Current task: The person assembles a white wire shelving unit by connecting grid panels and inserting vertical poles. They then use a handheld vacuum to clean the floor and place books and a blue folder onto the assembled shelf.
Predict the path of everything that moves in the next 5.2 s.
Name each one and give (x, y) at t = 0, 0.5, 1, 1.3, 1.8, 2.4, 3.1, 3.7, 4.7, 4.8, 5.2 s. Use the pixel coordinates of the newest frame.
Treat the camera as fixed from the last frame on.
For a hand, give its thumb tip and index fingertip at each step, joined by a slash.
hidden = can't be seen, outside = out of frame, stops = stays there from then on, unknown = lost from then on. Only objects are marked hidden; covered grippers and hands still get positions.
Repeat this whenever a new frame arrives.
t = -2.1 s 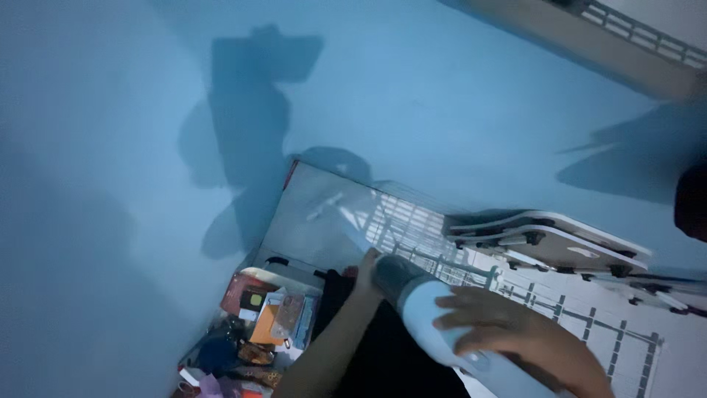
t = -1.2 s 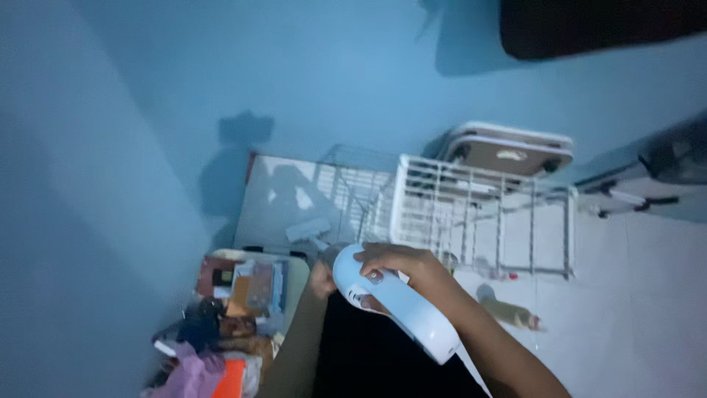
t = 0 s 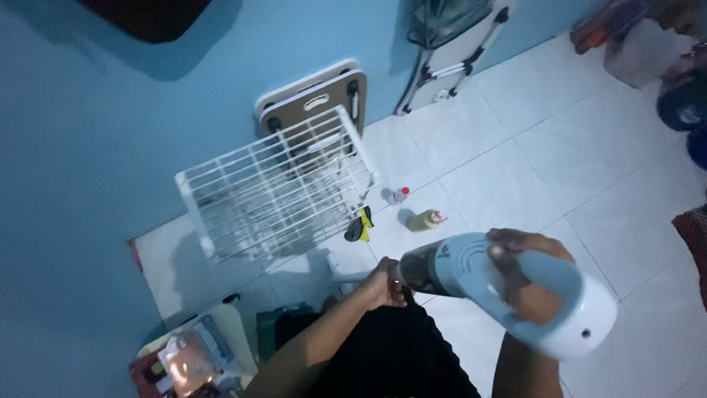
white stick vacuum cleaner: (464, 268) (454, 213) (407, 135) (412, 85) (411, 65) (421, 21) hidden hidden hidden hidden hidden
white wire shelving rack: (278, 188) (278, 188) (278, 188) (278, 188) (278, 188) (278, 188) (278, 188) (180, 194) (184, 149) stops
left hand: (393, 261)/(402, 274) (402, 227)/(392, 216) (407, 166)/(410, 148) (414, 153)/(411, 131) (414, 108)/(400, 93) (390, 90)/(378, 73) (197, 263)/(187, 280) (82, 261)/(60, 263) (74, 267)/(73, 263) (82, 262)/(79, 259) (90, 239)/(80, 236)
right hand: (498, 253)/(513, 245) (489, 187)/(508, 189) (427, 123)/(439, 102) (421, 73)/(437, 53) (410, 38)/(427, 22) (408, 59)/(439, 27) (252, 233)/(244, 211) (161, 229)/(155, 212) (56, 283)/(53, 281) (57, 264)/(55, 263) (86, 219)/(83, 215)

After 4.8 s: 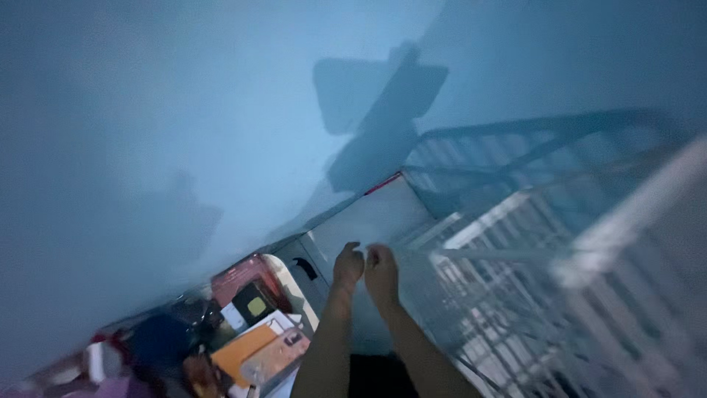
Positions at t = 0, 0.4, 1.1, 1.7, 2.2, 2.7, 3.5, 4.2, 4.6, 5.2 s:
white wire shelving rack: (585, 298) (585, 298) (585, 298) (585, 298) (585, 298) (585, 298) (516, 241) (484, 171) (458, 172) (458, 172)
red pen: (382, 184) (382, 184) (404, 234) (325, 277) (278, 348) (272, 359) (261, 379) stops
left hand: (363, 252)/(362, 242) (374, 225)/(371, 212) (381, 246)/(377, 237) (321, 298)/(311, 286) (278, 371)/(279, 358) outside/(462, 349) (568, 325)/(501, 271) (531, 193)/(480, 168) (514, 338)/(494, 304) outside
right hand: (372, 255)/(370, 250) (397, 213)/(399, 208) (392, 218)/(393, 217) (317, 283)/(318, 279) (268, 360)/(269, 356) outside/(535, 383) (645, 384)/(666, 350) (612, 246)/(627, 214) (585, 342)/(604, 296) outside

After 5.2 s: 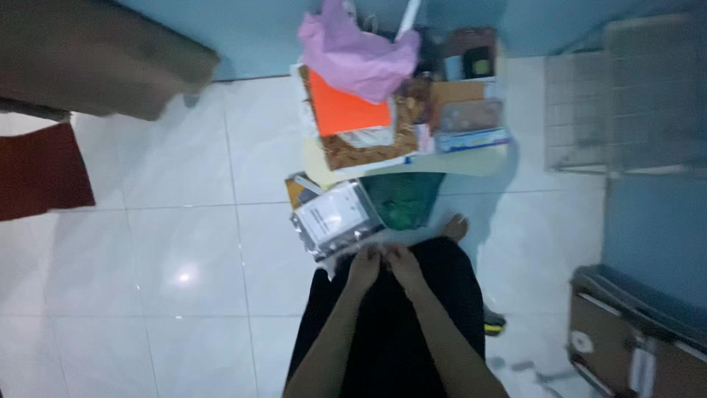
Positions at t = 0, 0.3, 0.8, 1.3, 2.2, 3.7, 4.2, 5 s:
black binder with white cover sheet: (337, 220) (337, 220) (320, 222) (398, 281) (567, 210) (571, 177) stops
metal ruler: (308, 185) (308, 185) (308, 185) (308, 185) (308, 185) (308, 185) (308, 185) (342, 219)
left hand: (375, 251)/(374, 244) (336, 260)/(337, 259) (338, 259)/(343, 263) (368, 290)/(373, 282) (559, 185)/(550, 164) (558, 201)/(552, 189) (393, 261)/(387, 252) (319, 265)/(312, 260)
right hand: (386, 252)/(386, 247) (361, 248)/(364, 248) (352, 237)/(358, 232) (418, 331)/(427, 317) (563, 242)/(545, 236) (556, 207)/(548, 197) (402, 264)/(396, 258) (359, 248)/(371, 226)

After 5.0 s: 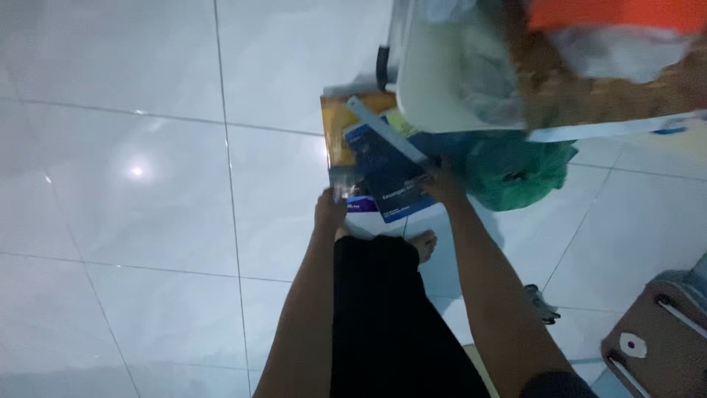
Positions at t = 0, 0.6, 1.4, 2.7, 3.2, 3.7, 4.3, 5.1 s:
metal ruler: (389, 134) (438, 177) (444, 184) hidden hidden hidden hidden hidden
yellow and gray textbook: (340, 149) (330, 146) (329, 169) outside outside outside outside outside
bright blue textbook with lighthouse: (359, 205) (339, 206) (368, 247) outside outside outside hidden hidden
dark navy textbook with yellow label: (392, 168) (392, 168) (391, 177) outside outside outside hidden hidden
left hand: (344, 197)/(333, 188) (338, 179)/(326, 175) (329, 207)/(330, 202) outside outside (687, 225)/(656, 208) outside outside
right hand: (416, 184)/(439, 152) (442, 209)/(449, 208) (411, 215)/(409, 202) outside outside outside/(702, 250) outside outside

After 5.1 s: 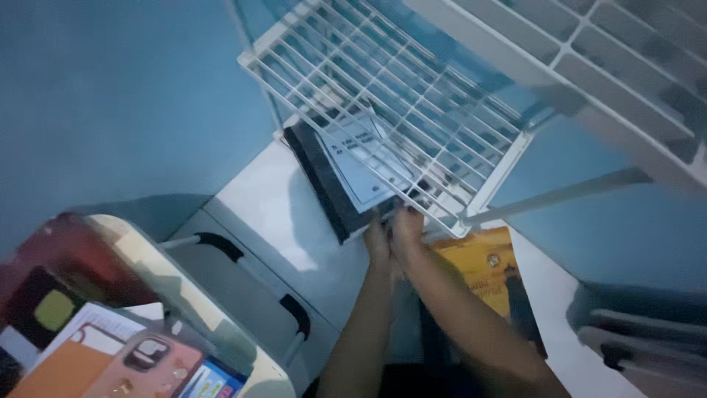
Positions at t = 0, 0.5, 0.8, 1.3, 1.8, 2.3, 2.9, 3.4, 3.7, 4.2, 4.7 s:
black binder with white cover sheet: (356, 168) (345, 161) (344, 158) (370, 160) (351, 147) stops
yellow and gray textbook: (484, 287) (484, 287) (484, 287) (484, 287) (484, 287) (475, 272) (413, 295) (322, 279) (321, 188) (358, 177) (410, 165)
bright blue textbook with lighthouse: hidden hidden (578, 363) (578, 363) (578, 363) (578, 363) (578, 363) (578, 363) (578, 363) (578, 363) (373, 339)
left hand: (375, 206)/(388, 204) (381, 219)/(381, 232) (343, 225)/(356, 239) (386, 222)/(382, 224) (432, 280)/(415, 272) (450, 284)/(439, 271) (397, 332)/(367, 304) (269, 313)/(293, 290) (283, 223)/(285, 216) (333, 213)/(323, 216) (359, 308)/(347, 305)
right hand: (394, 200)/(400, 194) (366, 206)/(381, 190) (375, 197)/(379, 197) (407, 190)/(416, 186) (460, 240)/(461, 229) (494, 269)/(494, 253) (437, 317)/(444, 272) (355, 298)/(356, 266) (327, 205)/(336, 194) (352, 217)/(376, 190) (396, 281)/(405, 245)

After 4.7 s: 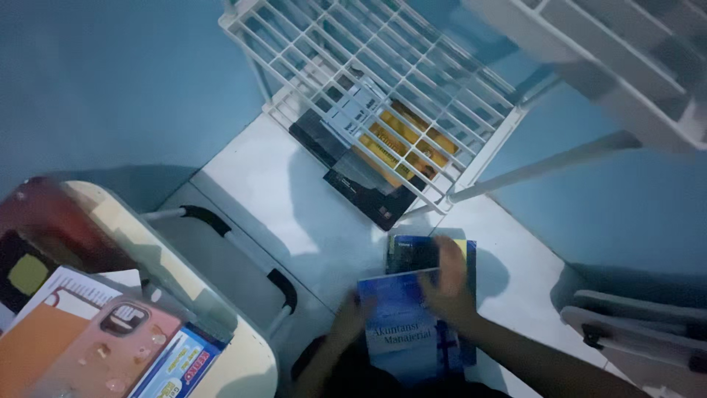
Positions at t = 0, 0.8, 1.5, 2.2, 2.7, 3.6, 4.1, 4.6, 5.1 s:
white wire shelving rack: (398, 77) (398, 77) (398, 77) (398, 77) (398, 77) (398, 77) (398, 77) outside (392, 70)
bright blue textbook with lighthouse: (409, 329) (371, 193) (395, 160) stops
dark navy textbook with yellow label: (433, 265) (433, 265) (439, 304) (382, 331) (306, 184) (310, 105) (318, 66) stops
left hand: (376, 295)/(361, 291) (335, 243)/(349, 226) (421, 302)/(393, 291) (349, 355)/(339, 336) (263, 246)/(286, 222) (332, 170)/(306, 154) (344, 108)/(304, 86) (487, 95)/(449, 100) (524, 201)/(483, 187)
right hand: (422, 272)/(436, 237) (397, 220)/(393, 210) (465, 294)/(470, 296) (424, 359)/(418, 310) (338, 200)/(339, 186) (307, 159)/(307, 136) (537, 206)/(627, 178) (538, 93)/(526, 84) (583, 188)/(556, 184)

